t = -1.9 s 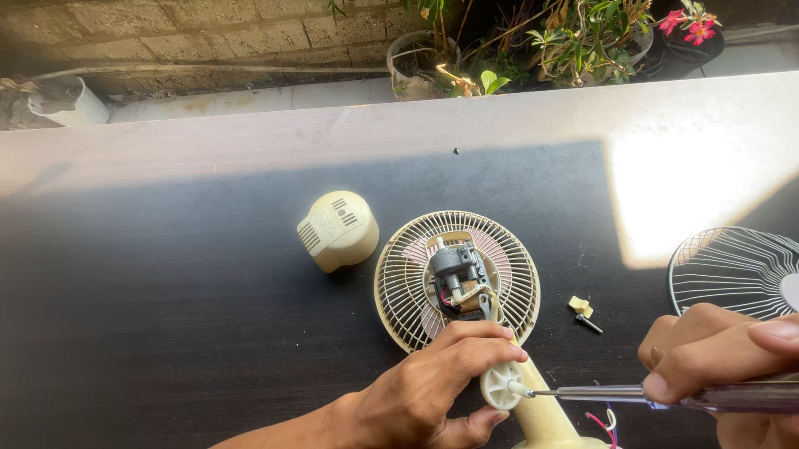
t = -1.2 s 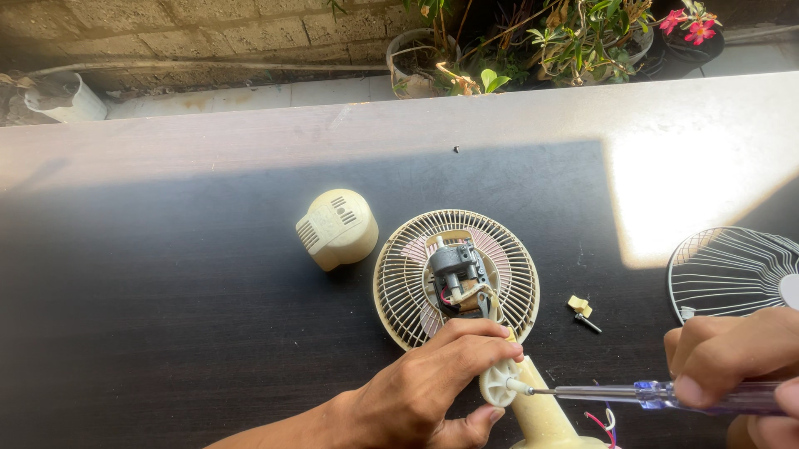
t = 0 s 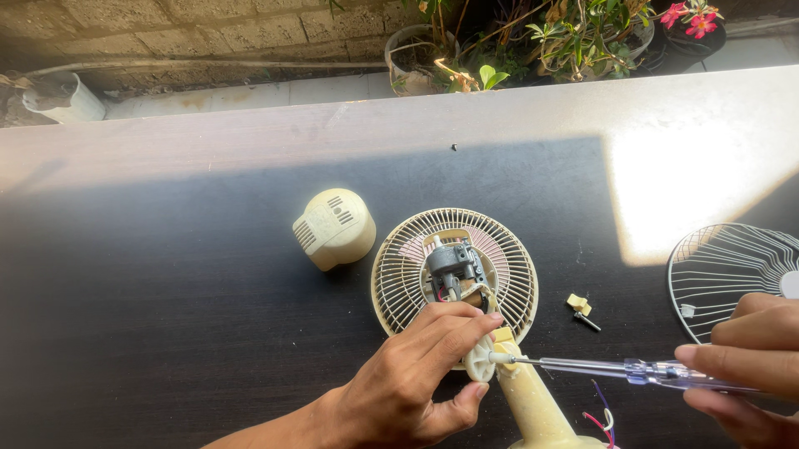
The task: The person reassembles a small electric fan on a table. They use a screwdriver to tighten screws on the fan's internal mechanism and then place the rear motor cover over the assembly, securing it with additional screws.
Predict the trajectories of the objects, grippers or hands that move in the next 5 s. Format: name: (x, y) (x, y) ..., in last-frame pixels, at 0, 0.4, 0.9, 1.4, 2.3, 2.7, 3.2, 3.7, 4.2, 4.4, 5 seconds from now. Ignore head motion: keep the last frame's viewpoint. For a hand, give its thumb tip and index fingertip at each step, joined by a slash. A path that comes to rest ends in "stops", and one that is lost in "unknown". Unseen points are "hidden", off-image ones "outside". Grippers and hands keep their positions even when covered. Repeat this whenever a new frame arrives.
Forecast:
clear purple-handled screwdriver: (649, 372) (650, 361) (646, 346) (643, 347) (644, 339) (637, 339) (632, 329) (632, 330) (632, 326) (630, 320) (640, 282)
white plastic gear with metal link arm: (481, 358) (480, 354) (478, 350) (477, 352) (474, 347) (474, 352) (473, 352) (477, 345) (476, 353) (474, 353) (463, 357)
left hand: (478, 384)/(492, 320) (478, 380)/(491, 311) (473, 375)/(489, 307) (477, 378)/(493, 309) (475, 373)/(487, 301) (474, 377)/(486, 305) (474, 377)/(487, 302) (481, 379)/(496, 307) (480, 383)/(496, 313) (478, 382)/(489, 310) (454, 378)/(483, 333)
right hand: (697, 393)/(696, 356) (678, 385)/(675, 352) (671, 377)/(658, 335) (670, 370)/(658, 323) (655, 365)/(654, 312) (661, 358)/(649, 327) (654, 350)/(644, 311) (635, 362)/(645, 315) (638, 326)/(643, 317) (644, 320)/(644, 309) (660, 286)/(656, 270)

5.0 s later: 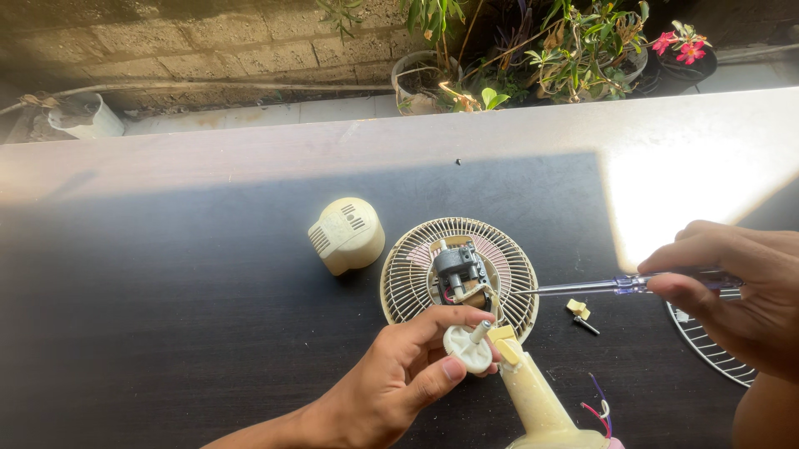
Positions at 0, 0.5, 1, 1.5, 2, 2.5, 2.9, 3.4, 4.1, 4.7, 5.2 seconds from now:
clear purple-handled screwdriver: (637, 284) (645, 266) (589, 260) (529, 311) (588, 227) (577, 227) (590, 304) (618, 322) (590, 359) (560, 381) (530, 385)
white plastic gear with metal link arm: (468, 348) (457, 321) (469, 328) (475, 332) (481, 345) (464, 341) (483, 353) (502, 364) (510, 373) (505, 366) (501, 364)
metal pin with dark head: (586, 324) (586, 324) (586, 324) (586, 324) (586, 324) (586, 324) hidden hidden (526, 365) (512, 369) (507, 370)
left hand: (460, 365)/(488, 327) (437, 311)/(470, 306) (452, 308)/(463, 320) (466, 316)/(455, 334) (483, 355)/(485, 325) (467, 359)/(467, 317) (481, 373)/(485, 332) (493, 391)/(506, 344) (502, 398)/(517, 353) (498, 392)/(510, 344) (499, 393)/(503, 338)
right hand: (656, 287)/(652, 273) (633, 284)/(630, 249) (583, 286)/(580, 271) (517, 346)/(507, 326) (558, 238)/(559, 235) (560, 228)/(554, 230) (576, 317)/(585, 296) (598, 339)/(599, 329) (548, 372)/(537, 350) (532, 400)/(537, 373) (514, 400)/(528, 380)

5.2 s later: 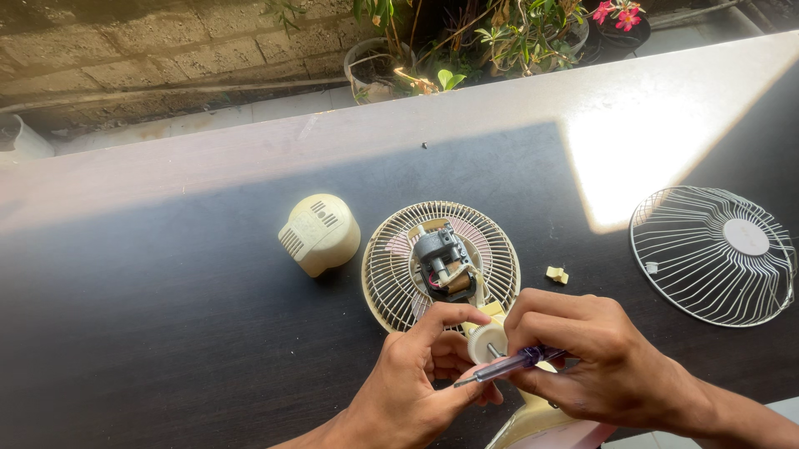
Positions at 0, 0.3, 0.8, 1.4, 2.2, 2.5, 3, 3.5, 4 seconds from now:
clear purple-handled screwdriver: (518, 362) (525, 343) (587, 262) (539, 256) (544, 267) (550, 266) (499, 282) (455, 302) (465, 298)
white plastic gear with metal link arm: (488, 345) (487, 339) (438, 307) (386, 258) (379, 258) (380, 261) (400, 288) (397, 277) (378, 279)
metal pin with dark head: (494, 350) (511, 317) (537, 266) (502, 269) (503, 282) (509, 282) hidden hidden hidden
left hand: (490, 374)/(486, 321) (486, 366)/(482, 317) (431, 326)/(437, 291) (385, 269)/(399, 235) (397, 280)/(399, 243) (401, 280)/(402, 249) (417, 304)/(413, 287) (408, 306)/(409, 256) (397, 318)/(393, 291)
right hand: (504, 378)/(515, 357) (504, 355)/(520, 344) (565, 271)/(559, 255) (525, 274)/(517, 261) (526, 285)/(520, 272) (530, 286)/(525, 273) (494, 294)/(482, 270) (469, 313)/(456, 280) (485, 304)/(469, 282)

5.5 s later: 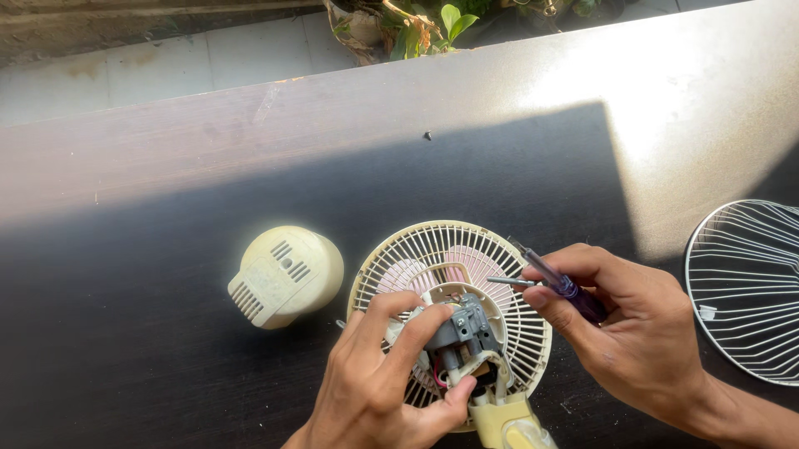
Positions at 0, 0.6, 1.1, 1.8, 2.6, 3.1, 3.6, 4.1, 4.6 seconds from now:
clear purple-handled screwdriver: (561, 283) (549, 291) (536, 305) (546, 315) (499, 390) (460, 416) (465, 421) (456, 423) (468, 430)
white plastic gear with metal link arm: (395, 331) (378, 308) (376, 328) (374, 323) (381, 348) hidden hidden hidden hidden
metal pin with dark head: (512, 281) (502, 296) (494, 309) (500, 322) hidden hidden hidden hidden hidden
small cream desk fan with exposed motor: (462, 355) (425, 360) (428, 363) (419, 369) (417, 384) (412, 387) (409, 386) (415, 384) (419, 391)
left hand: (464, 390)/(443, 311) (404, 381)/(433, 322) (406, 362)/(432, 343) (404, 391)/(431, 337) (397, 415)/(432, 342) (394, 414)/(433, 347) (391, 417)/(436, 349) (395, 413)/(435, 346) (400, 437)/(420, 350)
right hand: (538, 300)/(536, 273) (538, 304)/(533, 270) (526, 322)/(517, 293) (525, 322)/(520, 295) (499, 405)/(482, 375) (453, 414)/(448, 394) (455, 414)/(445, 403) (454, 418)/(444, 406) (467, 427)/(458, 411)

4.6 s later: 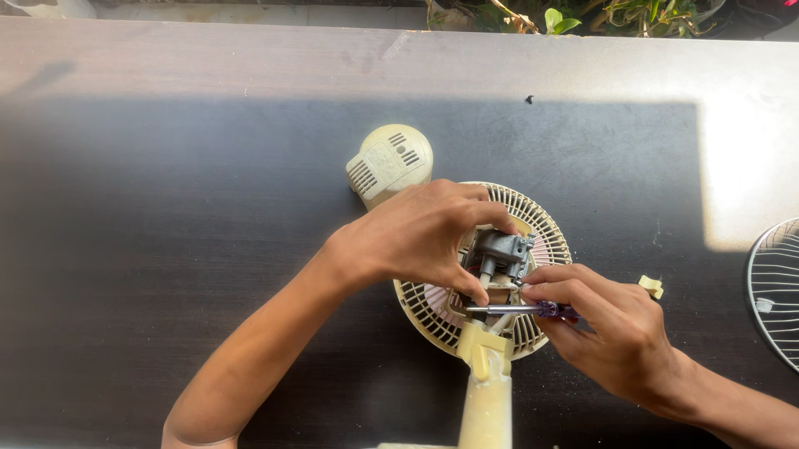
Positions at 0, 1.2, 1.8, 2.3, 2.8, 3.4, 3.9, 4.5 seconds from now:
clear purple-handled screwdriver: (537, 309) (542, 313) (540, 289) (548, 271) (552, 267) stops
white plastic gear with metal link arm: hidden hidden (494, 207) (492, 212) (498, 212) (501, 213) (499, 214) (474, 179)
metal pin with dark head: hidden (524, 282) hidden hidden (513, 262) (516, 263) (517, 266) hidden
left hand: (475, 303)/(507, 236) (470, 294)/(519, 222) (469, 224)/(532, 183) (496, 251)/(516, 216) (506, 252)/(521, 215) (516, 255)/(525, 212) (512, 254)/(517, 213) (495, 217)/(487, 178)
right hand: (533, 311)/(534, 289) (532, 316)/(529, 297) (520, 296)/(525, 274) (523, 284)/(524, 268) (525, 283)/(525, 266) (527, 285)/(523, 268) (526, 294)/(526, 273) (516, 277)/(524, 263)

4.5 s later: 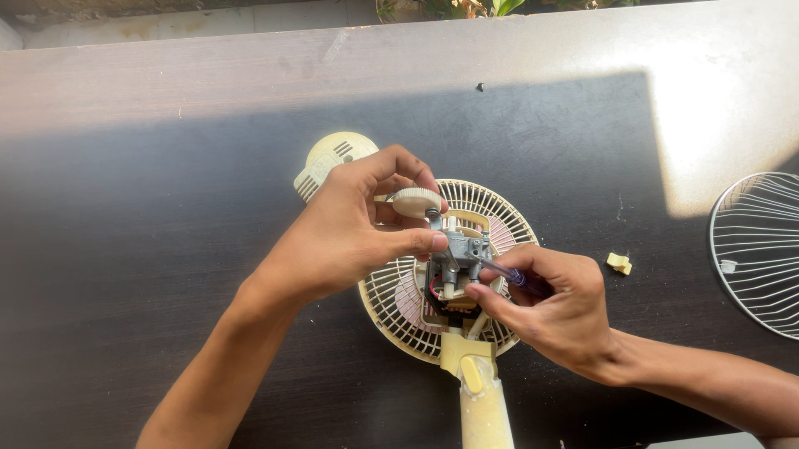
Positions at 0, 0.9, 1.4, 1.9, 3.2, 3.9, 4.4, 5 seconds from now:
clear purple-handled screwdriver: (513, 276) (492, 315) (514, 317) (565, 240) (520, 258) (518, 268) (519, 270) (536, 259)
white plastic gear with metal link arm: (417, 202) (421, 198) (427, 202) (423, 199) (397, 244) (429, 243) stops
metal pin with dark head: hidden hidden (481, 294) (516, 256) (487, 279) (485, 282) (485, 285) (500, 281)
left hand: (443, 241)/(431, 198) (448, 230)/(437, 189) (454, 241)/(443, 193) (457, 224)/(440, 190) (439, 255)/(383, 235) (451, 251)/(456, 232) (453, 263)/(450, 249) (452, 262)/(451, 245)
right hand: (478, 292)/(485, 276) (472, 317)/(472, 290) (498, 309)/(497, 299) (538, 257)/(533, 240) (503, 271)/(489, 246) (500, 270)/(486, 246) (503, 277)/(487, 248) (517, 267)/(504, 241)

